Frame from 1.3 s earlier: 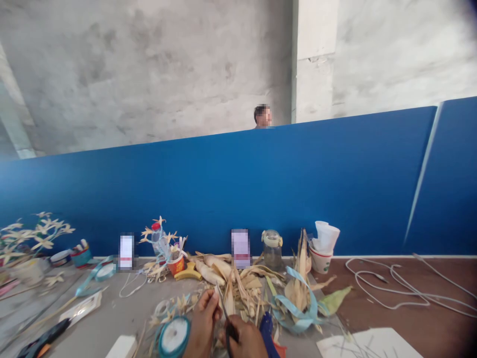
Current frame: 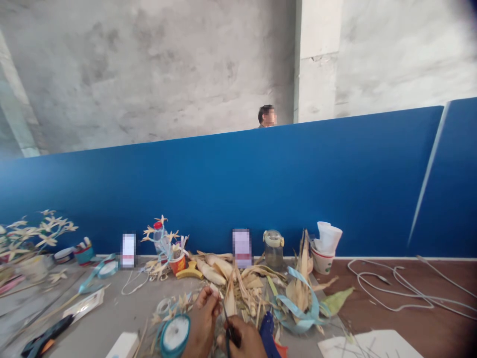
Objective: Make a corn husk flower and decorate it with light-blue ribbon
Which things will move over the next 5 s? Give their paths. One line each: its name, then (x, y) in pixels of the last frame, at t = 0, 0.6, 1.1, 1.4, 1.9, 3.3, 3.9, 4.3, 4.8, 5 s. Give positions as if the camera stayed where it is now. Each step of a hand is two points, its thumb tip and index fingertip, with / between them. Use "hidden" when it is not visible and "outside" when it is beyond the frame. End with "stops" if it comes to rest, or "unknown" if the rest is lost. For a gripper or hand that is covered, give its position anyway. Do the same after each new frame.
black-handled scissors: (228, 324) (227, 324) (228, 324) (228, 323) (228, 323) (245, 293) (245, 296) (244, 295) (244, 300) (244, 300)
small corn husk flower piece: (215, 289) (214, 289) (214, 288) (217, 290) (218, 289) (219, 292) (222, 294) (223, 297) (226, 298) (227, 299)
left hand: (219, 289)/(216, 295) (219, 289)/(216, 294) (219, 289)/(216, 295) (221, 291)/(219, 299) (221, 292)/(218, 303) (223, 293)/(221, 284) (219, 292)/(218, 297) (221, 293)/(216, 297) (224, 295)/(219, 301) (226, 296)/(221, 302)
right hand: (225, 340)/(223, 334) (224, 340)/(221, 338) (225, 339)/(223, 338) (225, 339)/(223, 335) (226, 338)/(224, 335) (249, 307)/(247, 295) (249, 295)/(249, 292) (251, 294)/(251, 292) (248, 289)/(241, 289) (231, 295)/(229, 299)

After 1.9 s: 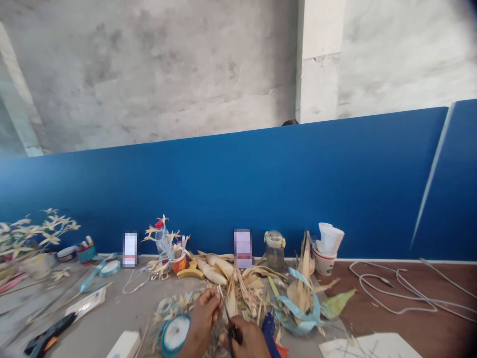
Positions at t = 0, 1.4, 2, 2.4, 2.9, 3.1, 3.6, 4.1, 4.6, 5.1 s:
black-handled scissors: (229, 323) (245, 293) (245, 296) (244, 294) (245, 299) stops
small corn husk flower piece: (219, 289) (221, 292) (223, 294) (224, 297) (227, 298) (228, 299) (229, 299) (232, 300) (229, 298) (236, 294)
left hand: (222, 292)/(219, 303) (224, 293)/(222, 284) (220, 292)/(219, 297) (222, 293)/(217, 297) (225, 295)/(220, 301) (227, 296)/(222, 302) (227, 300)/(225, 305) (230, 304)/(229, 311) (228, 301)/(226, 308) (221, 293)/(221, 302)
right hand: (227, 338)/(225, 335) (250, 307)/(248, 295) (250, 295)/(250, 293) (252, 295)/(252, 293) (249, 290)/(242, 289) (233, 295)/(230, 299) (235, 292)/(236, 300) (237, 287)/(238, 298) (233, 294)/(236, 300) (238, 291)/(239, 298)

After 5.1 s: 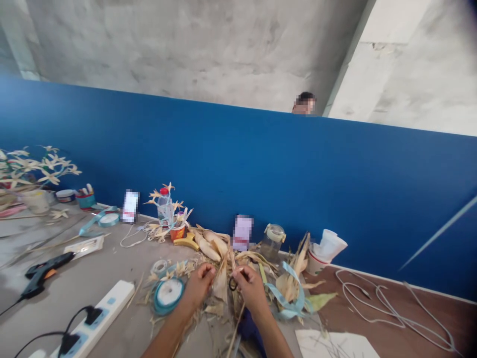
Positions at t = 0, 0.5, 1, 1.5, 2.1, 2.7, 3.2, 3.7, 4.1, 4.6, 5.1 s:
small corn husk flower piece: (232, 273) (236, 278) (240, 278) (240, 280) (242, 279) (240, 280) (239, 284) (241, 280) (243, 281) (233, 278) (235, 280)
broad dried corn husk: (220, 283) (222, 281) (218, 270) (229, 269) (248, 269) stops
thin corn husk strip: hidden hidden hidden hidden (221, 278) (229, 285) (229, 287) (222, 282) (226, 283) (233, 291) hidden
left hand: (216, 269)/(215, 276) (215, 292)/(212, 291) (208, 282)/(210, 289) (213, 288)/(211, 286) (224, 278)/(219, 280) (233, 290)/(225, 291) (230, 286)/(222, 289) (224, 276)/(218, 281) (227, 281)/(222, 284) (238, 300)/(231, 298) (226, 281)/(229, 278)
right hand: (235, 272)/(234, 277) (238, 276)/(237, 283) (237, 278)/(236, 285) (236, 280)/(235, 287) (237, 280)/(237, 288) (237, 280)/(236, 290) (236, 280)/(235, 289) (238, 278)/(234, 288) (241, 280)/(237, 288) (235, 279)/(234, 291) (239, 280)/(235, 287)

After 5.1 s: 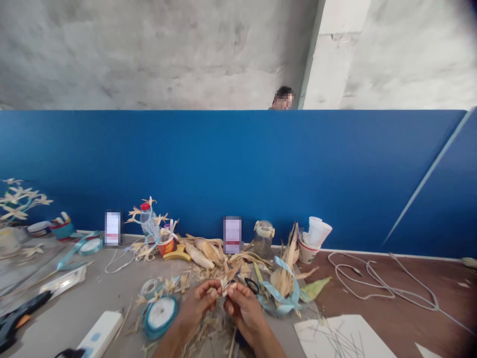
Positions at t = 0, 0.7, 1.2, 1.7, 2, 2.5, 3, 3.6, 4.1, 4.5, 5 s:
small corn husk flower piece: (225, 287) (216, 284) (216, 284) (214, 284) (214, 283) (215, 285) (216, 287) (220, 290) (212, 281) (220, 286) (221, 288)
right hand: (228, 288)/(225, 296) (232, 286)/(229, 297) (226, 295)/(220, 301) (225, 299)/(219, 303) (228, 294)/(223, 300) (223, 300)/(218, 304) (228, 295)/(225, 301) (226, 305)/(218, 308) (224, 306)/(217, 309) (227, 291)/(222, 297) (228, 288)/(222, 294)

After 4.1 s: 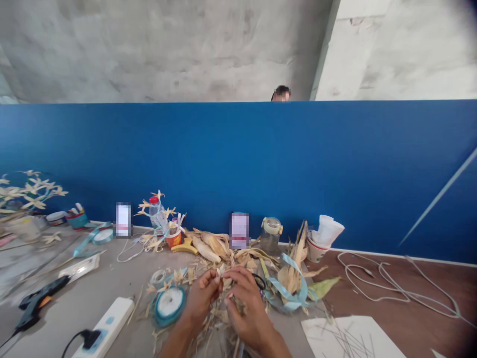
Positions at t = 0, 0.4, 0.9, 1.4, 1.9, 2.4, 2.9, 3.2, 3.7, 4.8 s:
small corn husk flower piece: (220, 274) (227, 280) (228, 282) (229, 282) (229, 281) (230, 280) (226, 277) (229, 277) stops
left hand: (221, 277)/(219, 283) (224, 278)/(223, 286) (227, 282)/(225, 289) (229, 284)/(225, 290) (229, 283)/(227, 290) (232, 285)/(227, 292) (226, 282)/(223, 286) (228, 284)/(226, 291) (231, 284)/(227, 291) (230, 281)/(226, 287)
right hand: (232, 299)/(225, 301) (235, 285)/(230, 291) (235, 282)/(230, 287) (234, 285)/(229, 289) (235, 283)/(231, 286) (236, 286)/(232, 287) (230, 285)/(229, 289) (233, 277)/(237, 293) stops

